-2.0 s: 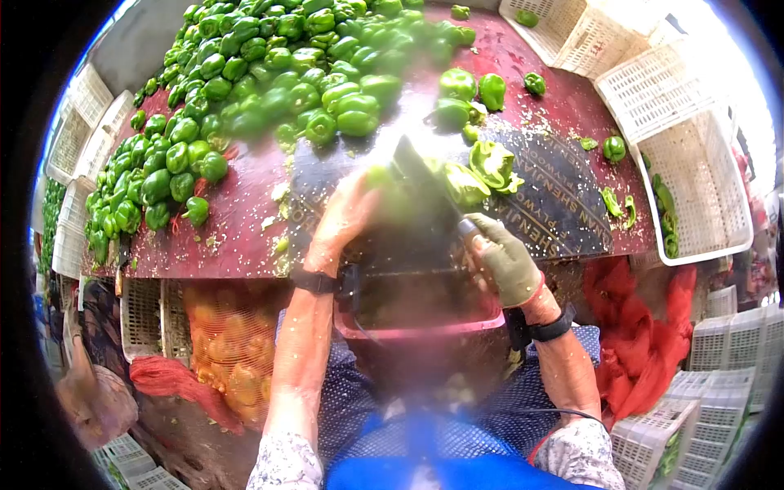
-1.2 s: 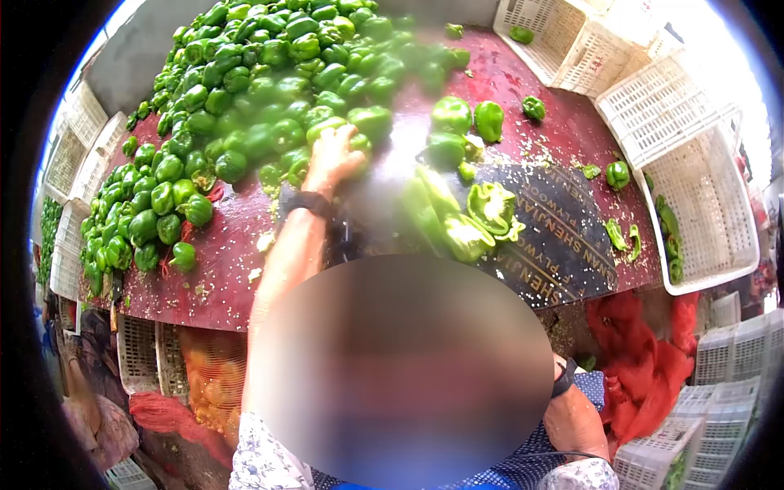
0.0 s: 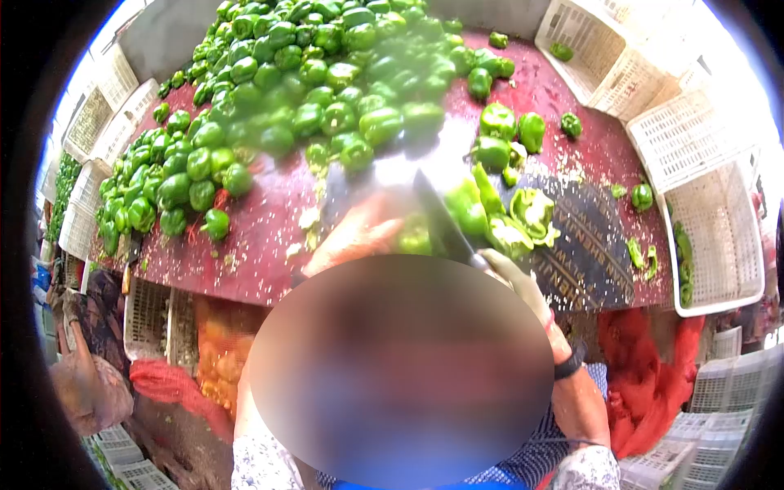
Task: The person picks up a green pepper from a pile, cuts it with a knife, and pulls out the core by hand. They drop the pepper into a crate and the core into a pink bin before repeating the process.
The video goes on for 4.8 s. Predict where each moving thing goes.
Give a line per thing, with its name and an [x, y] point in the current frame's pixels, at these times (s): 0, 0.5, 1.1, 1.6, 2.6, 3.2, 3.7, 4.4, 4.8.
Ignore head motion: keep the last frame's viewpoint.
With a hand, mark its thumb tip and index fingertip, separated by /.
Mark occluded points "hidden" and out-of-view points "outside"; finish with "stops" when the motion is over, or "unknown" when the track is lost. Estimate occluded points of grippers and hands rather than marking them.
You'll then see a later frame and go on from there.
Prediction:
cleaver with wooden handle: [447, 227] [470, 241] [489, 260] [496, 293] [473, 169] [439, 205] [597, 202] [568, 223] [591, 229]
green bell pepper: [414, 235] [449, 227] stops
green bell pepper: [421, 122] [431, 114] [444, 133] [432, 155] [405, 191] [396, 197] hidden hidden hidden
left hand: [401, 222]/[398, 213] [427, 133]/[430, 99] [449, 149]/[440, 118] [431, 166]/[412, 139] [405, 195]/[380, 206] [388, 208]/[369, 200] [509, 131]/[493, 99] [474, 110]/[468, 103] [503, 119]/[495, 96]
right hand: [486, 271]/[477, 260] [491, 283]/[487, 269] [520, 306]/[505, 286] [536, 346]/[518, 326] [502, 255]/[491, 218] [478, 253]/[464, 236] [618, 266]/[604, 245] [591, 283]/[577, 256] [620, 290]/[597, 272]

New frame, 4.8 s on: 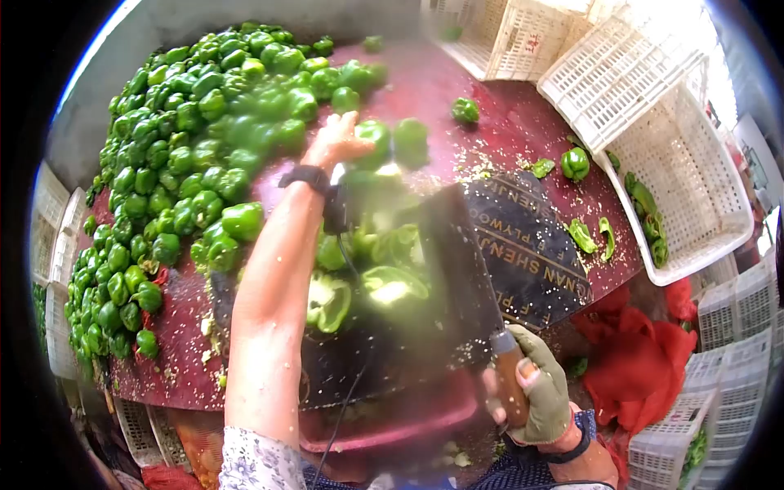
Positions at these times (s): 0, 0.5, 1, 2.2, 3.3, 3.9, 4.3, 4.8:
cleaver with wooden handle: [472, 276] [457, 265] [260, 413] [281, 366] [359, 301] [294, 377] [235, 400] [257, 393]
large green bell pepper: [371, 141] [362, 124] [118, 310] [265, 344] [263, 254] stops
light green bell pepper: hidden hidden hidden [187, 296] [244, 203] [178, 362] [226, 405] [225, 400]
left hand: [363, 143]/[352, 118] [361, 140]/[361, 125] [108, 345]/[109, 298] [257, 387]/[233, 355] [255, 210]/[250, 186] [187, 337]/[196, 314] [226, 373]/[230, 349] [231, 379]/[228, 366]
right hand: [525, 363]/[501, 325] [503, 340]/[485, 310] [321, 447]/[308, 432] [312, 400]/[308, 373] [407, 378]/[406, 335] [346, 425]/[335, 394] [298, 458]/[287, 421] [287, 422]/[283, 391]

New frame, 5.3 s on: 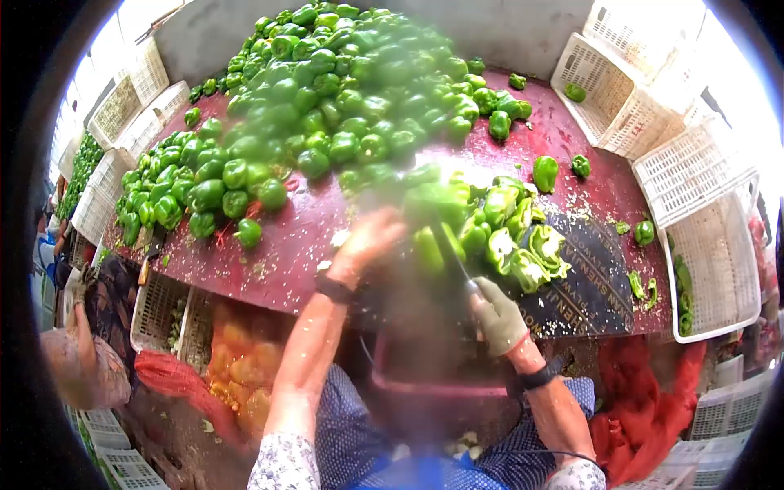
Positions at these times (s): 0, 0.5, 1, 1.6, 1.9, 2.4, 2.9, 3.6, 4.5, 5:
cleaver with wooden handle: [453, 255] [466, 251] [464, 255] [447, 289] [437, 280] [484, 286] [592, 266] [586, 278] stops
green bell pepper: [344, 147] [410, 131] [385, 126] [401, 278] [403, 278] [425, 247] stops
green pepper half: hidden hidden hidden hidden hidden [406, 284] [406, 278] [480, 298] [460, 308] [458, 302]
left hand: [403, 224]/[400, 219] [400, 149]/[405, 135] [380, 144]/[372, 109] [402, 304]/[393, 254] [397, 300]/[391, 273] [394, 295]/[384, 272] [408, 298]/[389, 256] [464, 318]/[472, 278] [473, 300]/[478, 295] [453, 279]/[476, 288]
right hand: [472, 297]/[469, 282] [477, 289]/[476, 278] [475, 307]/[469, 284] [474, 332]/[464, 316] [484, 344]/[476, 308] [498, 316]/[491, 293] [573, 281]/[577, 269] [479, 313]/[478, 292] [486, 301]/[487, 278] [459, 329]/[467, 292]

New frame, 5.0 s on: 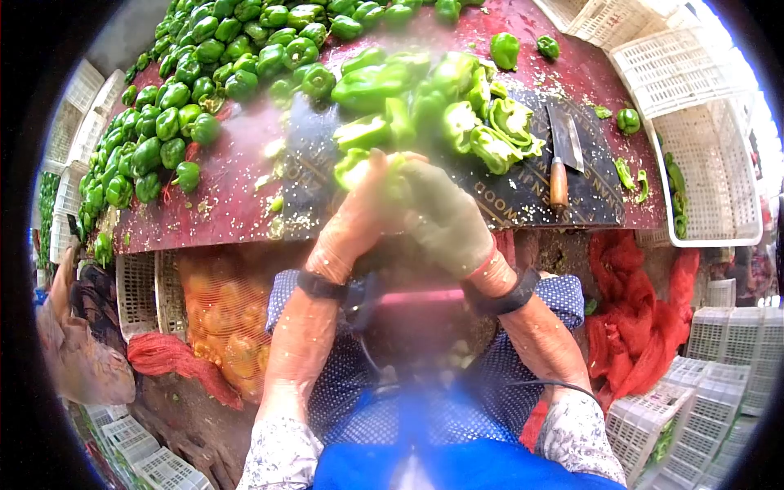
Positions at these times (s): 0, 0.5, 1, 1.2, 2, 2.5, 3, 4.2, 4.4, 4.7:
green pepper half: [394, 181] [400, 208] [388, 199] [320, 199] [344, 228] [372, 246] [368, 246] [390, 234] [387, 226] [473, 257]
green pepper half: [353, 168] [353, 168] [353, 168] [353, 168] [378, 176] [410, 195] [406, 198] [435, 199] [396, 231] [471, 262]
left hand: [381, 153]/[420, 165] [404, 168]/[427, 182] [412, 200]/[394, 191] [318, 164]/[322, 161] [354, 173]/[370, 161] [383, 185]/[407, 182] [380, 189]/[402, 179] [398, 171]/[409, 157] [391, 159]/[394, 140] [361, 148]/[388, 131]
right hand: [400, 215]/[402, 166] [389, 227]/[393, 202] [394, 233]/[400, 231] [414, 230]/[407, 225] [377, 210]/[372, 167] [411, 209]/[400, 187] [413, 216]/[395, 193] [433, 191]/[438, 177] [384, 250]/[394, 229] [472, 221]/[468, 202]

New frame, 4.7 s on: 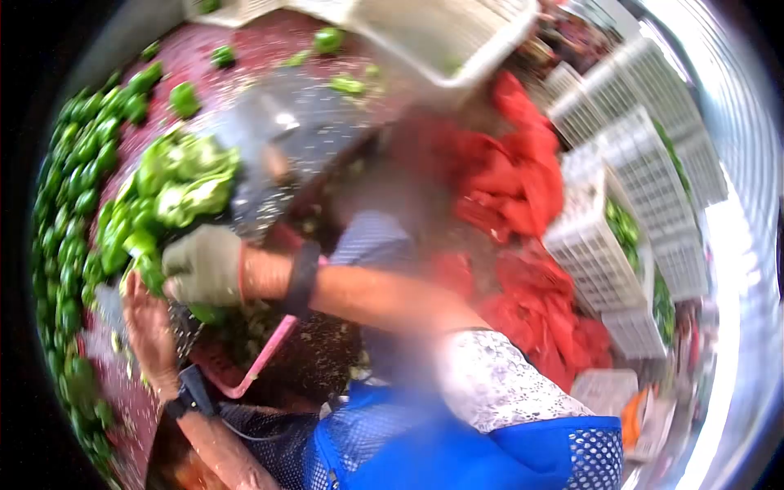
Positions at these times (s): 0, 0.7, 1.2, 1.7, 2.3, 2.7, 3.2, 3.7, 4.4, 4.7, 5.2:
light green pepper half: [139, 253] [139, 253] [139, 253] [145, 299] [160, 280] [131, 307] [130, 318] [147, 305] [120, 330] [128, 327] [124, 336]
left hand: [126, 300]/[132, 270] [115, 310]/[120, 290] [102, 331]/[104, 311] [117, 302]/[128, 277] [152, 288]/[160, 257] [127, 300]/[121, 273] [124, 318]/[124, 293] [145, 301]/[142, 284] [97, 337]/[96, 302] [102, 326]/[107, 295] [100, 344]/[105, 311]
right hand: [175, 291]/[173, 276] [572, 110]/[569, 95] [143, 260]/[151, 245] [149, 287]/[138, 266] [178, 311]/[168, 297] [155, 302]/[153, 297] [154, 336]/[150, 328] [173, 327]/[169, 322] [144, 339]/[136, 320] [154, 334]/[148, 324] [155, 357]/[140, 341]

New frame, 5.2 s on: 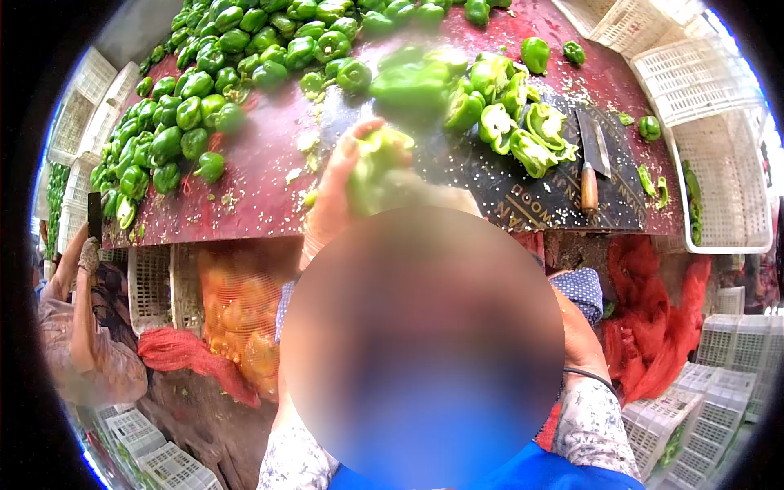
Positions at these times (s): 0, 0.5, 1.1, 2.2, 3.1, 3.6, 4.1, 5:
green bell pepper: hidden [373, 146] [431, 167] [479, 170] [468, 170] [495, 157] [466, 216] hidden
light green pepper half: [380, 165] [312, 166] [407, 171] [435, 232] [444, 241] [433, 216] [443, 206] hidden
left hand: [347, 139]/[380, 124] [284, 139]/[302, 121] [442, 196]/[431, 143] [451, 159]/[460, 148] [452, 188]/[463, 182] [424, 147]/[444, 137] [436, 146]/[433, 119] [462, 158]/[478, 150]
right hand: [392, 217]/[391, 189] [384, 151]/[387, 130] [453, 205]/[426, 150] [479, 203]/[465, 170] [460, 209]/[465, 147] [496, 172]/[503, 132] [485, 198]/[478, 189] [747, 331]/[747, 321]

